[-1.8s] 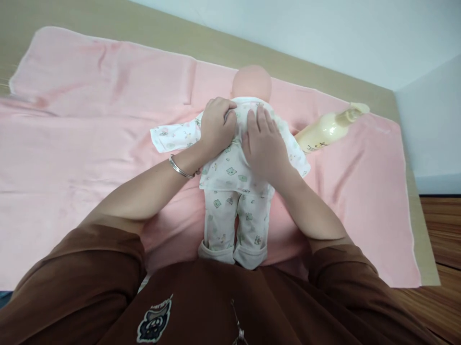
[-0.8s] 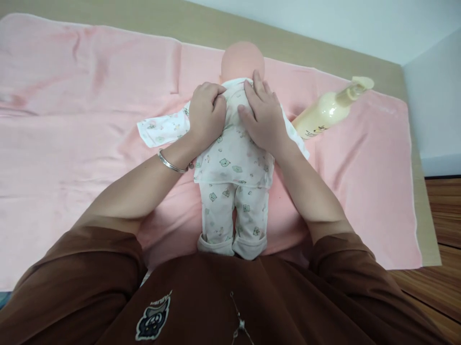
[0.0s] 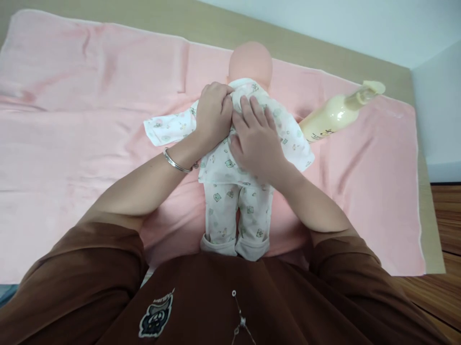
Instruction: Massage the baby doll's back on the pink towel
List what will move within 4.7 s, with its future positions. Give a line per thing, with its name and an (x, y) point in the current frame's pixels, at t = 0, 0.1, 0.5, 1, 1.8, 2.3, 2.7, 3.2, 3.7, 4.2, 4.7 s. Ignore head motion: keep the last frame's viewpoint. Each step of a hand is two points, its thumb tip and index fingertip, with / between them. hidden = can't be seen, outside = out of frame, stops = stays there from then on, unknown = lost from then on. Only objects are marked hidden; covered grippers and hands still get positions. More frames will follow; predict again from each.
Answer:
left hand: (229, 96)/(236, 100) (233, 95)/(237, 100) (251, 121)/(251, 109) (250, 125)/(250, 112) (241, 118)/(246, 121) (242, 110)/(241, 99) (241, 110)/(236, 102) (244, 110)/(242, 107) (243, 105)/(235, 114) (243, 124)/(247, 127) (239, 106)/(236, 102)
right hand: (234, 133)/(231, 108) (240, 122)/(241, 95) (251, 113)/(262, 92) (260, 104)/(260, 98) (253, 110)/(260, 101) (250, 110)/(255, 108) (251, 103)/(259, 110) (250, 102)/(260, 108) (250, 120)/(250, 119) (263, 104)/(258, 111) (247, 124)/(246, 107)

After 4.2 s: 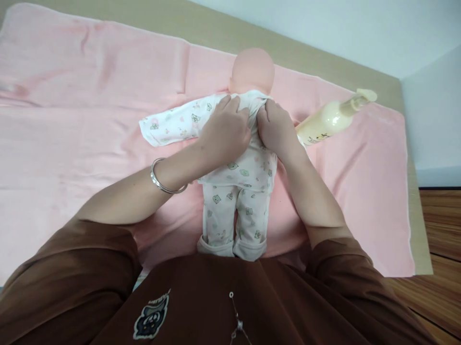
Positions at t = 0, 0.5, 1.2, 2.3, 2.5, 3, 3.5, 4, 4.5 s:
left hand: (242, 126)/(246, 129) (239, 109)/(236, 104) (245, 112)/(245, 116) (240, 108)/(241, 107) (241, 109)/(239, 105) (247, 107)/(237, 104) (243, 106)/(236, 101) (245, 106)/(235, 101) (242, 118)/(239, 117)
right hand: (262, 107)/(257, 113) (246, 126)/(246, 109) (247, 118)/(254, 102) (243, 123)/(252, 106) (248, 114)/(253, 106) (248, 104)/(257, 112) stops

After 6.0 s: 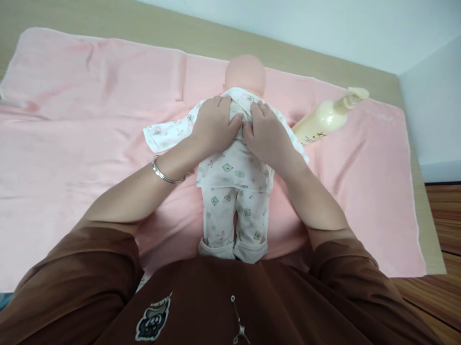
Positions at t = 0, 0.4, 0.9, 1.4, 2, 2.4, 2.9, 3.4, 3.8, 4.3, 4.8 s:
left hand: (239, 114)/(237, 111) (237, 118)/(237, 119) (245, 125)/(246, 114) (233, 111)/(234, 115) (238, 111)/(233, 106) (237, 111)/(230, 109) (234, 109)/(227, 109) (233, 107)/(231, 104) (239, 109)/(234, 106) (232, 113)/(234, 106) (236, 108)/(234, 105)
right hand: (245, 123)/(247, 107) (242, 125)/(251, 104) (248, 118)/(245, 113) (241, 131)/(240, 117) (243, 115)/(252, 108) (243, 114)/(254, 111) (244, 114)/(257, 112) (243, 112)/(257, 117) (250, 115)/(246, 96) (247, 121)/(242, 91) (241, 125)/(236, 104)

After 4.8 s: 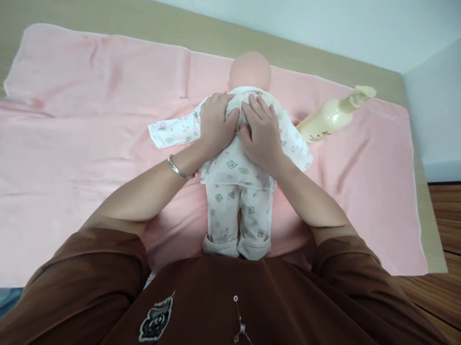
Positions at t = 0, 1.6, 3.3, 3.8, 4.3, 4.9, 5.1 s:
baby doll in white patterned pajamas: (240, 157) (249, 159) hidden (242, 161) (240, 159) stops
left hand: (241, 107)/(239, 103) (344, 38)/(347, 86) unknown
right hand: (247, 123)/(241, 102) (378, 46)/(376, 33) (262, 162)/(243, 86) (252, 113)/(239, 107) (240, 126)/(241, 101) (242, 125)/(255, 100) (235, 140)/(233, 112)

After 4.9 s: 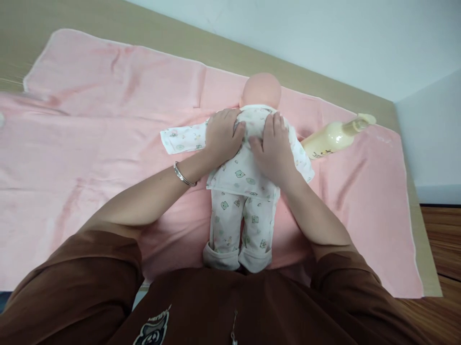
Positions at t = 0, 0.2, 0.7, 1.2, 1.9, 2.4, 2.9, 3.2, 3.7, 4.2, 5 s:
left hand: (245, 119)/(242, 115) (243, 119)/(242, 117) (242, 119)/(241, 116) (240, 120)/(241, 116) (249, 128)/(244, 114) (245, 124)/(245, 115) (251, 132)/(251, 125) (247, 124)/(243, 115) (253, 130)/(254, 130) (250, 124)/(244, 119) (256, 122)/(245, 119)
right hand: (251, 138)/(264, 116) (243, 151)/(244, 125) (241, 155)/(245, 129) (249, 142)/(260, 119) (257, 127)/(273, 116) (250, 146)/(262, 125) (262, 126)/(266, 125) (258, 134)/(262, 135) (261, 129)/(266, 124) (260, 130)/(260, 135) (260, 127)/(266, 125)

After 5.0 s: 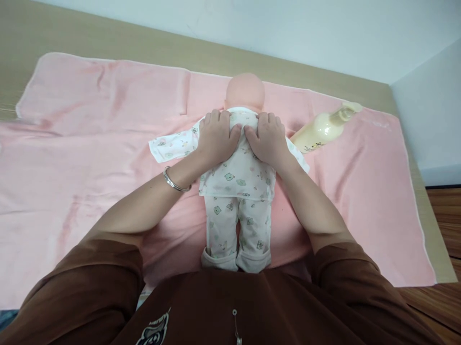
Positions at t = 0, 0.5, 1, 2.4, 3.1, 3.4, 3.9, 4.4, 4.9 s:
left hand: (243, 122)/(232, 120) (241, 133)/(243, 128) (241, 126)/(235, 123) (235, 130)/(237, 141) (241, 136)/(240, 126) (236, 126)/(236, 135) (236, 122)/(229, 120) (239, 120)/(231, 122) (238, 123)/(234, 124)
right hand: (247, 126)/(254, 124) (248, 127)/(254, 125) (244, 135)/(253, 124) (241, 137)/(249, 121) (252, 123)/(253, 126) (243, 133)/(248, 129) (247, 128)/(253, 125) (245, 124)/(253, 125) (244, 123)/(253, 126)

